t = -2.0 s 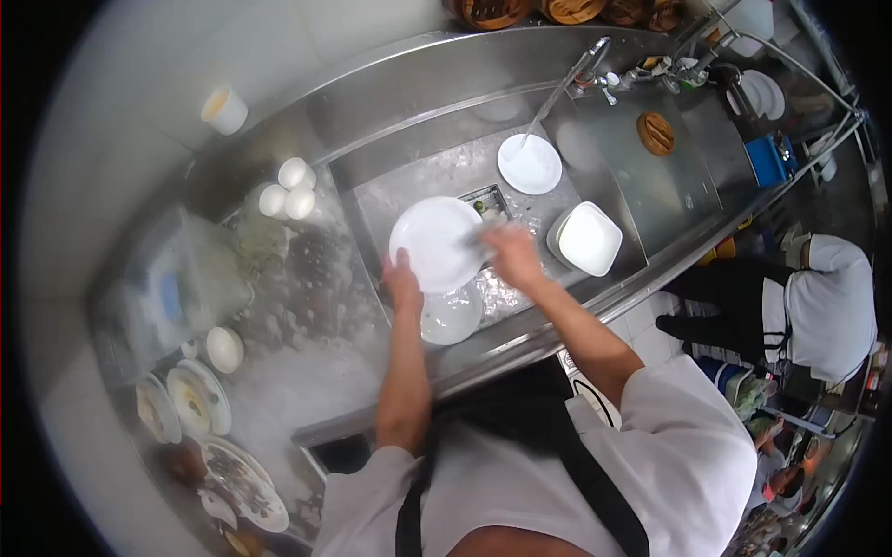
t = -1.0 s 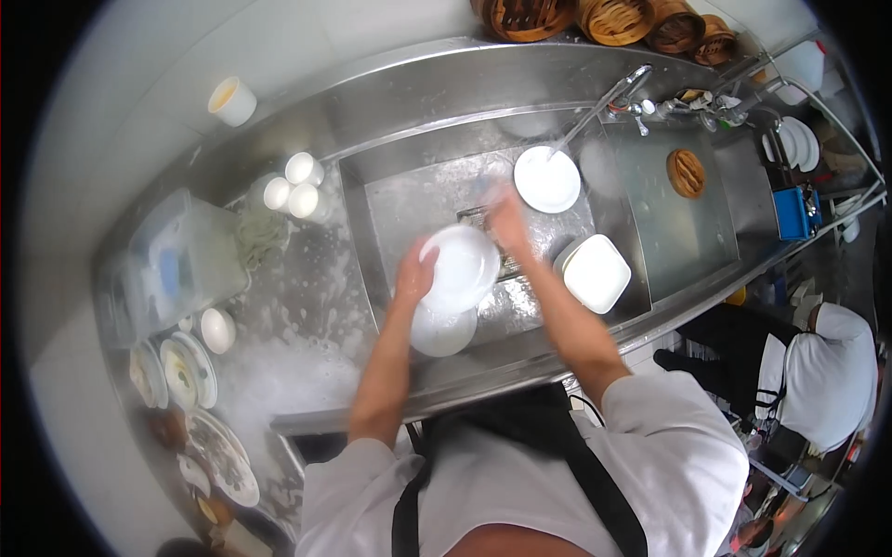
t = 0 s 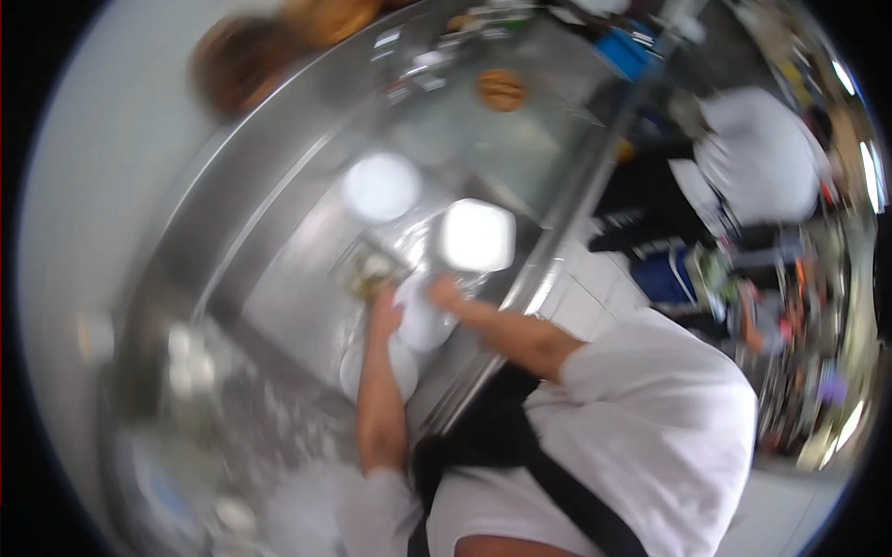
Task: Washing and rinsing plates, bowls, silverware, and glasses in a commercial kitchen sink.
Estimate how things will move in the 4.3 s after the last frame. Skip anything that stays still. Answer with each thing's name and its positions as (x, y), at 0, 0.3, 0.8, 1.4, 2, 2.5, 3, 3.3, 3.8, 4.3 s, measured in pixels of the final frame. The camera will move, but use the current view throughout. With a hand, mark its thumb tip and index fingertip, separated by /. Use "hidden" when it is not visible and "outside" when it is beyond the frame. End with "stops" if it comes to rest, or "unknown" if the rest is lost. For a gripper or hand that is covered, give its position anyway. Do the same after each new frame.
blue scrubbing sponge: hidden hidden hidden (331, 311) (186, 519) (350, 367) (358, 332) (399, 360) (351, 297) (365, 305)
round white plate: (422, 309) (332, 392) (332, 365) (344, 247) (344, 247) (344, 247) (344, 247) (344, 247) hidden hidden
round white plate: (376, 370) (376, 370) (376, 370) (375, 404) (381, 372) (355, 350) (349, 381) (347, 371) (345, 237) (345, 237)
round white plate: hidden hidden hidden hidden hidden (382, 413) (382, 413) (382, 413) (379, 391) (385, 389)
left hand: (394, 313)/(382, 299) (312, 408)/(301, 411) (304, 396)/(302, 391) (359, 395)/(343, 389) (344, 370)/(340, 366) (340, 362)/(326, 355) (332, 383)/(335, 376) (326, 374)/(324, 371) (362, 395)/(346, 389) (361, 388)/(350, 381)
right hand: (417, 306)/(421, 303) (337, 361)/(330, 348) (325, 344)/(312, 356) (317, 300)/(324, 303) (193, 520)/(172, 515) (345, 361)/(342, 340) (365, 348)/(352, 338) (376, 331)/(369, 341) (333, 283)/(332, 293) (343, 291)/(349, 292)

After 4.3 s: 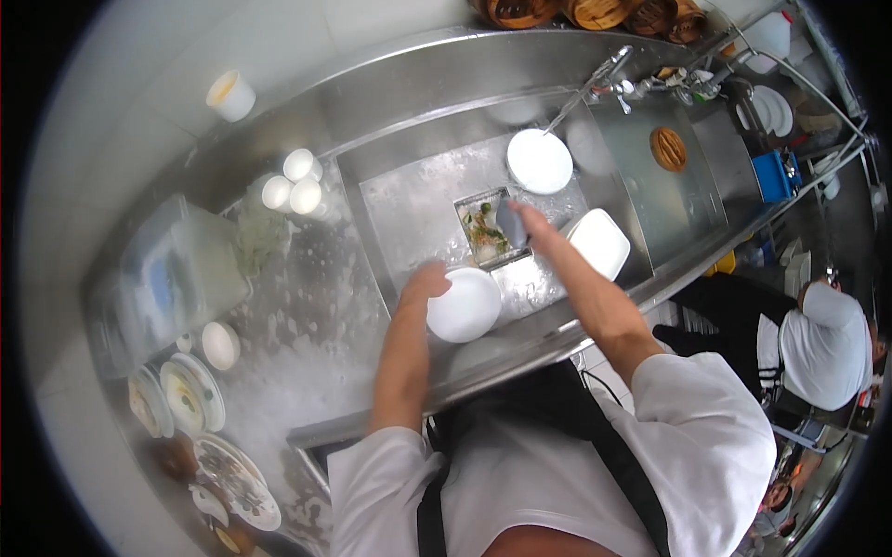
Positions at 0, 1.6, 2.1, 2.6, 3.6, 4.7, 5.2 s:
blue scrubbing sponge: (510, 223) (603, 125) (456, 284) (481, 185) (477, 159) (519, 245) (185, 279)
round white plate: (463, 304) (603, 138) (534, 158) (534, 158) hidden hidden hidden
round white plate: hidden (494, 276) (457, 245) (473, 241) (541, 158) (541, 158) hidden
round white plate: hidden hidden (465, 316) (465, 316) (456, 237) (516, 206) (539, 161)
left hand: (442, 286)/(436, 273) (430, 288)/(420, 274) (421, 258)/(413, 253) (429, 251)/(432, 246) (411, 238)/(400, 234) (442, 281)/(410, 263) (317, 487)/(308, 485)
right hand: (504, 197)/(503, 202) (527, 158)/(533, 141) (458, 270)/(459, 255) (487, 210)/(464, 215) (479, 172)/(481, 158) (524, 214)/(521, 223) (192, 293)/(176, 233)

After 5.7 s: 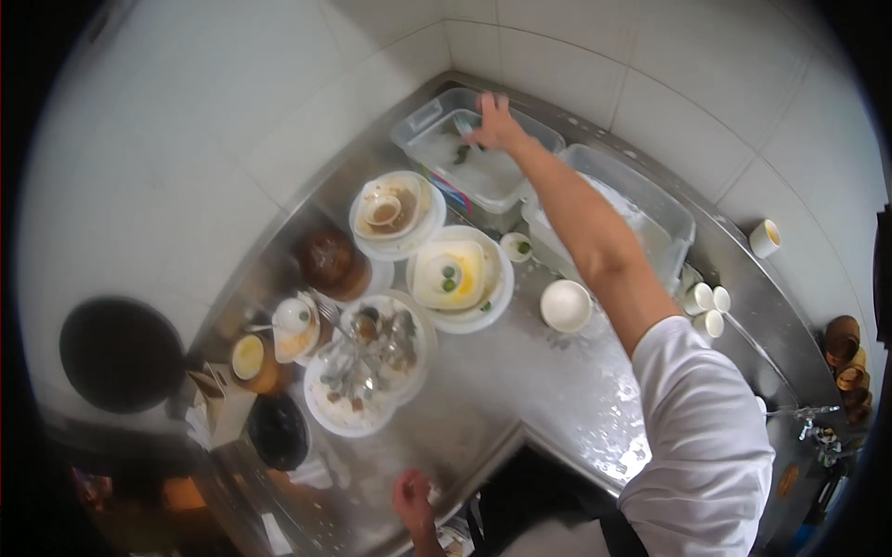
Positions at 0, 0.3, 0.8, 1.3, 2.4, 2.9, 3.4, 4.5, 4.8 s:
stack of round white plates: (750, 424) (750, 424) (750, 424) (750, 425) (787, 462) (757, 470) hidden hidden hidden
stack of square white bowls: (731, 495) (731, 495) (731, 495) (731, 495) (731, 495) (731, 495) (731, 495) (740, 413) (742, 408)
left hand: (417, 479)/(412, 472) (413, 436)/(412, 428) (655, 425)/(663, 397) (774, 401)/(773, 395) (784, 463)/(783, 443) (780, 465)/(783, 448) (705, 504)/(689, 488) (730, 418)/(721, 409) (748, 408)/(738, 404)
right hand: (465, 146)/(481, 107) (491, 161)/(498, 137) (778, 426)/(777, 423) (735, 439)/(731, 439) (794, 466)/(783, 461) (750, 490)/(751, 481) (814, 477)/(814, 469) (755, 436)/(742, 434) (761, 406)/(746, 407)

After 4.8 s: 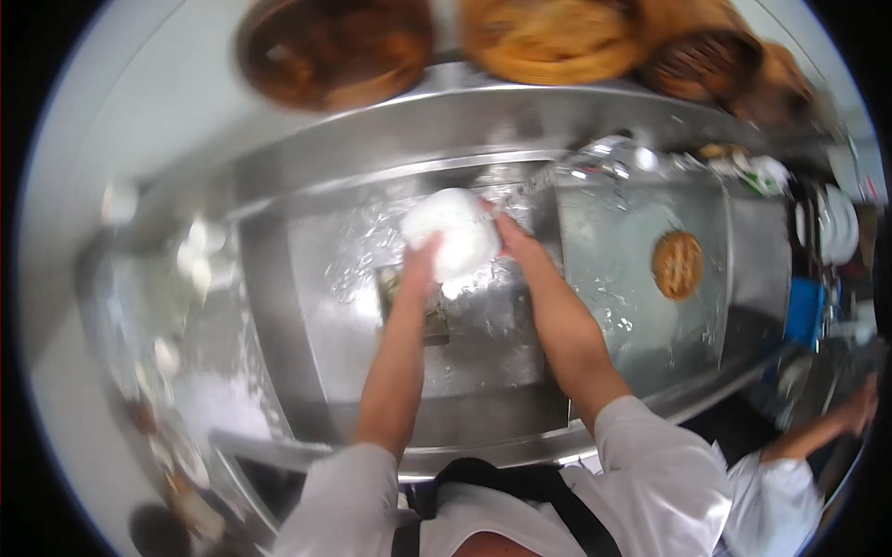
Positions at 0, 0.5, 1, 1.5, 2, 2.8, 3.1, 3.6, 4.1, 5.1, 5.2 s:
stack of square white bowls: (450, 234) (529, 292) (640, 309) (620, 283) hidden hidden hidden hidden hidden (591, 241) (591, 241)
bunch of metal spoons and forks: hidden hidden hidden hidden (173, 490) (159, 452) (156, 449) (155, 438) (157, 449) (186, 476) (265, 400)
left hand: (463, 226)/(460, 220) (516, 263)/(525, 244) (625, 292)/(618, 260) (580, 253)/(576, 237) (526, 321)/(502, 287) (187, 437)/(183, 433) (182, 430)/(166, 423) (183, 420)/(164, 416) (181, 425)/(179, 422) (217, 390)/(219, 381) (316, 319)/(314, 312)
right hand: (511, 195)/(498, 205) (566, 273)/(595, 249) (656, 308)/(627, 296) (609, 288)/(596, 279) (616, 235)/(620, 224) (409, 243)/(410, 245) (300, 271)/(309, 273) (384, 316)/(387, 315) (445, 366)/(445, 367) (538, 157)/(527, 149) (536, 145)/(526, 135)

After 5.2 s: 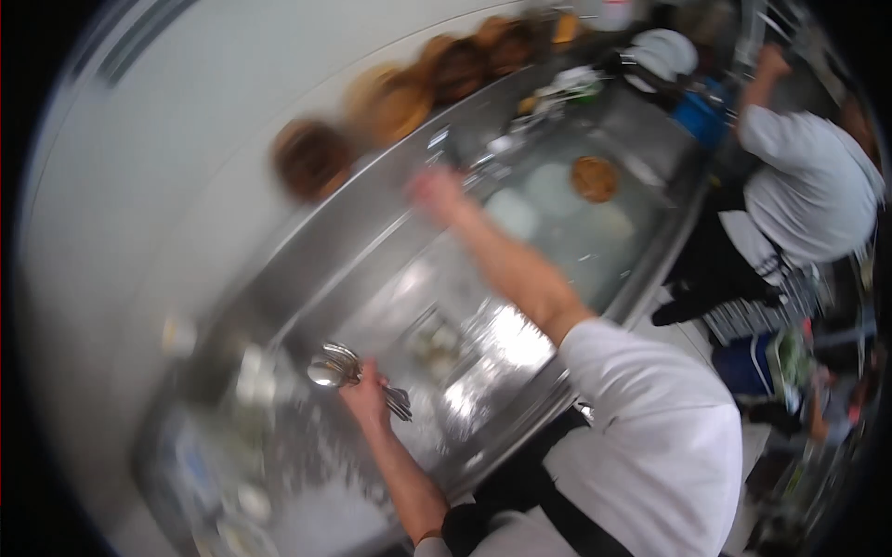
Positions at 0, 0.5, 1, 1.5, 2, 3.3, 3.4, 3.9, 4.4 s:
bunch of metal spoons and forks: (355, 379) (458, 212) (445, 245) (461, 248) (435, 274) (457, 253) (460, 263) (463, 212) (449, 260)
left hand: (374, 349)/(371, 350) (446, 238)/(447, 236) (446, 261)/(431, 251) (434, 262)/(450, 253) (445, 280)/(434, 285) (472, 251)/(471, 246) (474, 251)/(474, 249) (465, 210)/(445, 209) (451, 251)/(422, 249)
right hand: (438, 166)/(430, 165) (425, 220)/(421, 217) (431, 238)/(430, 243) (455, 253)/(455, 253) (502, 124)/(499, 125) (455, 233)/(451, 243) (444, 223)/(439, 228) (455, 200)/(450, 198) (432, 248)/(425, 240)

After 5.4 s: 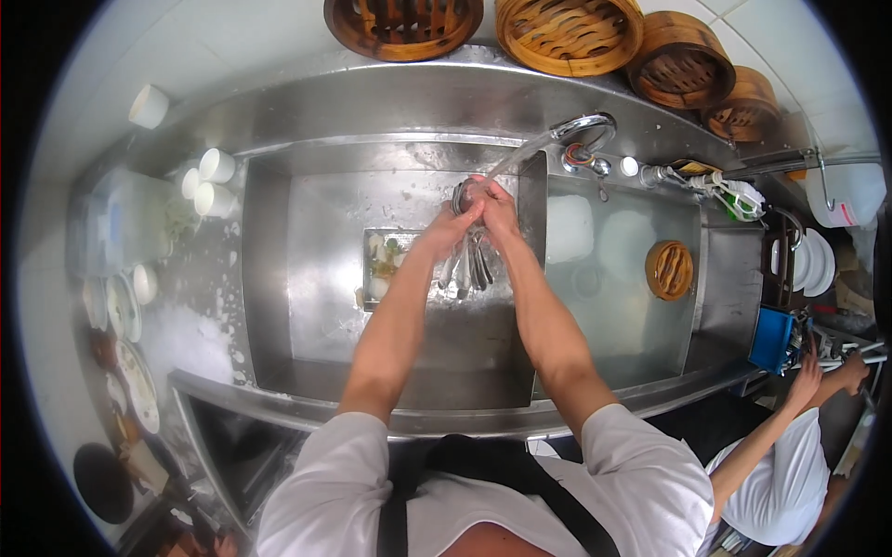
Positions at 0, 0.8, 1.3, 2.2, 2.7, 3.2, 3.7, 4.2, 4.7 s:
bunch of metal spoons and forks: (468, 240) (490, 211) (416, 219) (455, 222) (463, 176) (453, 213) (454, 213) (474, 258) (503, 214)
left hand: (482, 201)/(460, 207) (490, 221)/(463, 176) (431, 200)/(449, 216) (467, 202)/(464, 192) (488, 196)/(487, 199) (469, 216)/(465, 205) (467, 217)/(456, 196) (433, 178)/(454, 189) (500, 191)/(500, 190)
right hand: (475, 188)/(475, 175) (483, 214)/(475, 208) (417, 240)/(428, 221) (451, 172)/(444, 157) (463, 214)/(459, 218) (456, 194)/(458, 168) (441, 236)/(436, 230) (468, 290)/(476, 288) (491, 225)/(491, 228)

